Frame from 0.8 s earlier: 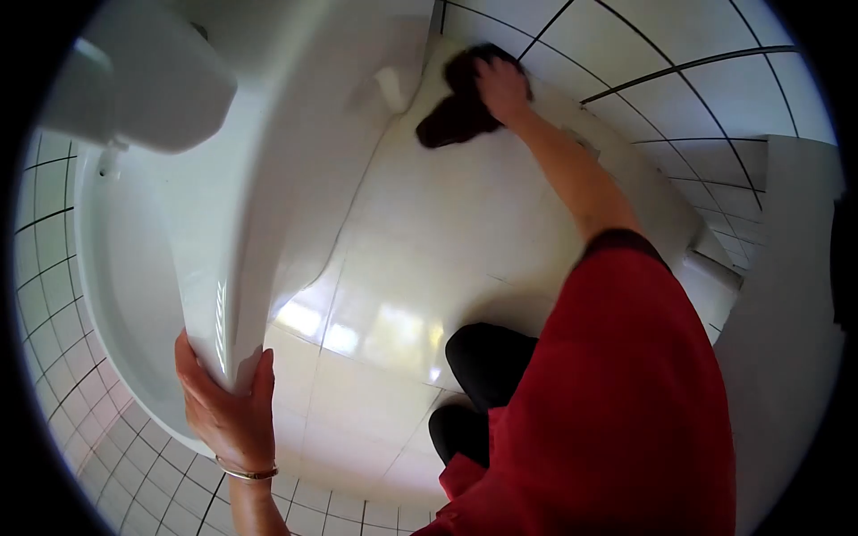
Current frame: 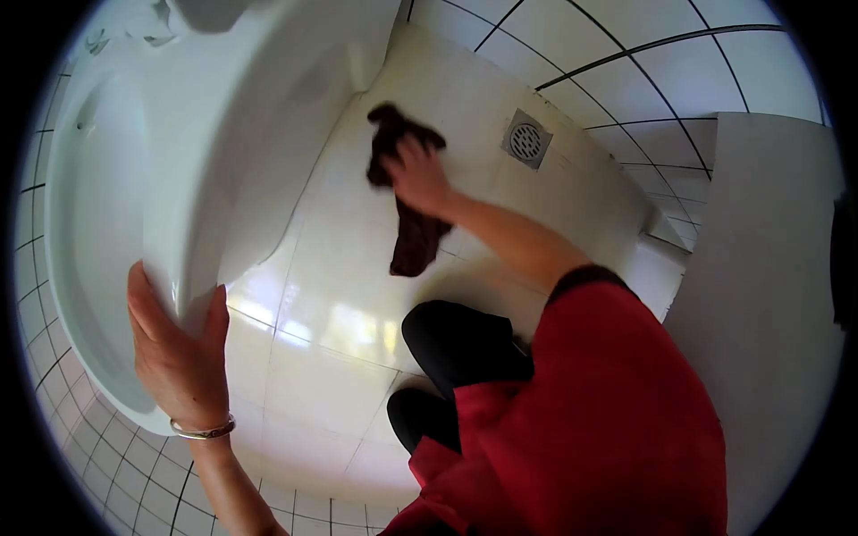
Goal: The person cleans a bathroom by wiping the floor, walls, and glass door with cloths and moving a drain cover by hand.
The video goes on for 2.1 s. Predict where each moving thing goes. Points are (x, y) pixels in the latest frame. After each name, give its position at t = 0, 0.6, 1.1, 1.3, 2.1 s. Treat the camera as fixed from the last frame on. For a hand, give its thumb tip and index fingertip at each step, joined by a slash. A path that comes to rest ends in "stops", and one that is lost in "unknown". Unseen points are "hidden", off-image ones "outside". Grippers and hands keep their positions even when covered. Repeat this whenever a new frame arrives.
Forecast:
dark brown cloth: (409, 188) (546, 138) (576, 150) (577, 180) (554, 187)
left hand: (205, 291)/(139, 258) (203, 289)/(138, 256) (196, 300)/(133, 274) (196, 295)/(132, 272) (205, 295)/(138, 269)
right hand: (401, 175)/(396, 155) (573, 120)/(577, 121) (590, 148)/(603, 149) (592, 176)/(607, 177) (531, 194)/(547, 169)

